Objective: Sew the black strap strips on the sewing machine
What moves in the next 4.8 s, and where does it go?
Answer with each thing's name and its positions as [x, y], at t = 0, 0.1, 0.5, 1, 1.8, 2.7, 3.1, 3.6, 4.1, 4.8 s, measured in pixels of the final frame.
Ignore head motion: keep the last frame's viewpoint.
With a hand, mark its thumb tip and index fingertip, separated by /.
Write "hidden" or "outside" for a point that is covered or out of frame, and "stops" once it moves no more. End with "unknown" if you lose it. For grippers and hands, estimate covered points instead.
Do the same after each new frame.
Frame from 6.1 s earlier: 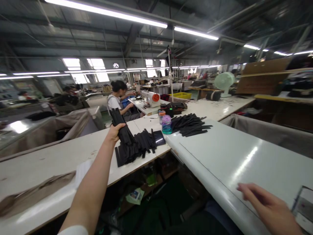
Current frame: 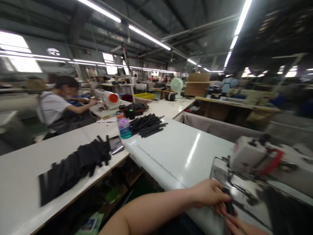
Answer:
black strap strip: [229, 204] [233, 216] [226, 210] [229, 208] [230, 210] [232, 212] [232, 210] [231, 195] [229, 186] [230, 180]
left hand: [233, 204]/[229, 202] [232, 194]/[231, 194] [229, 187]/[226, 185] [228, 187]/[226, 189] [227, 188]/[226, 189] [225, 188]/[226, 192] [225, 186]/[225, 189] [230, 181]/[229, 187] [230, 182]/[229, 188] [231, 184]/[228, 188]

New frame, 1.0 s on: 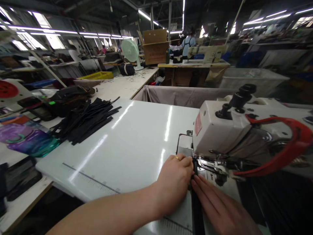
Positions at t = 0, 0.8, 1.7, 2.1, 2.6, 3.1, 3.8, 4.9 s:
black strap strip: [197, 204] [198, 207] [200, 207] [201, 203] [197, 187] [195, 172] [196, 162] [194, 193]
left hand: [194, 171]/[192, 173] [193, 174]/[192, 173] [192, 172]/[193, 173] [191, 169]/[192, 171] [195, 164]/[195, 170] [195, 166]/[195, 171] [196, 168]/[194, 171] [194, 177]/[191, 183]
right hand: [213, 203]/[192, 186] [210, 202]/[193, 185] [211, 199]/[193, 184] [211, 196]/[194, 182] [212, 201]/[199, 203] [210, 189]/[196, 182] [208, 182]/[196, 172] [204, 188]/[198, 180]

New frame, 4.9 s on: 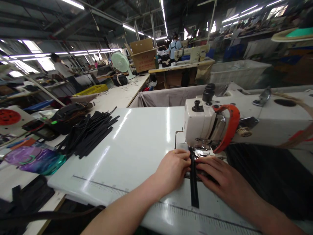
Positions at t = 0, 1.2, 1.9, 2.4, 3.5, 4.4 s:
black strap strip: [194, 180] [194, 164] [191, 153] [192, 153] [185, 136] [143, 140]
left hand: [192, 166]/[190, 172] [194, 161]/[193, 162] [195, 159]/[195, 159] [195, 159]/[195, 158] [184, 149]/[190, 149] [207, 171]/[203, 169]
right hand: [201, 173]/[196, 168] [210, 182]/[199, 182] [203, 168]/[194, 157] [203, 168]/[194, 157] [209, 166]/[203, 161] [228, 200]/[206, 180]

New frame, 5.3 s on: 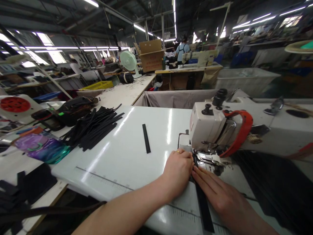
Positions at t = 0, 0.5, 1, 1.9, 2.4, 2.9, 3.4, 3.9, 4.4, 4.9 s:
black strap strip: [202, 199] [202, 198] [199, 190] [194, 158] [195, 156] [187, 145] [199, 176] [198, 184] [198, 181] [196, 169]
left hand: [194, 162]/[193, 167] [193, 162]/[194, 167] [194, 157]/[194, 164] [195, 159]/[196, 165] [196, 160]/[195, 165] [186, 144]/[187, 145] [194, 165]/[194, 157] [194, 170]/[195, 169] [194, 166]/[197, 164] [194, 161]/[198, 161]
right hand: [212, 187]/[192, 174] [211, 186]/[192, 173] [210, 181]/[193, 169] [208, 177]/[196, 168] [208, 177]/[196, 164] [208, 178]/[197, 170] [206, 179]/[194, 171] [206, 182]/[197, 175] [207, 179]/[196, 173] [211, 185]/[200, 185]

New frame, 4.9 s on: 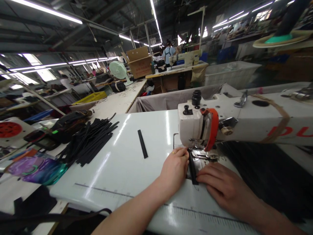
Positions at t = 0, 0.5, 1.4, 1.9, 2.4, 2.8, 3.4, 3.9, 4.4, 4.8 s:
black strap strip: [192, 166] [190, 156] [190, 153] [179, 139] [150, 139] [149, 143] stops
black strap strip: hidden hidden hidden hidden [218, 180] [196, 181] [196, 181] [194, 176] [193, 169] [191, 160]
left hand: [189, 159]/[193, 159] [190, 162]/[192, 161] [190, 159]/[191, 157] [183, 149]/[187, 151] [175, 144]/[173, 153] [183, 155]/[184, 149] [190, 159]/[193, 162] [190, 157]/[192, 161] stops
right hand: [205, 179]/[196, 181] [206, 172]/[193, 164] [206, 171]/[193, 162] [222, 165]/[216, 158] [225, 182]/[213, 178] [208, 180]/[187, 175] [207, 180]/[189, 170] [203, 175]/[190, 169] [204, 175]/[194, 176] [204, 173]/[194, 172]

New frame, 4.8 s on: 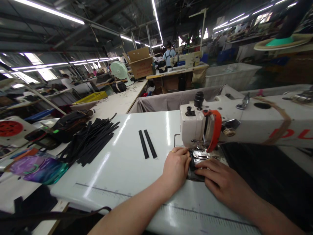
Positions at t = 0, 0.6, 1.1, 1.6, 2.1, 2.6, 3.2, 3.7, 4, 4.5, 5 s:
black strap strip: [192, 161] [191, 155] [191, 154] [191, 154] [191, 153] [185, 149] [180, 140] [178, 144] [170, 151] [195, 189] [195, 189]
left hand: [191, 157]/[193, 162] [192, 158]/[193, 163] [191, 159]/[192, 156] [192, 160]/[193, 160] [191, 159]/[192, 160] [182, 153]/[184, 156] [181, 148]/[186, 148] [179, 151]/[186, 152] [183, 155]/[180, 155] [191, 165]/[190, 167] [192, 164]/[193, 167]
right hand: [206, 174]/[195, 173] [206, 168]/[193, 159] [206, 169]/[194, 160] [206, 170]/[194, 160] [206, 169]/[195, 161] [206, 169]/[195, 161] [206, 169]/[195, 161] [205, 170]/[195, 160] [205, 170]/[195, 161] [200, 172]/[193, 165] [199, 171]/[193, 165]

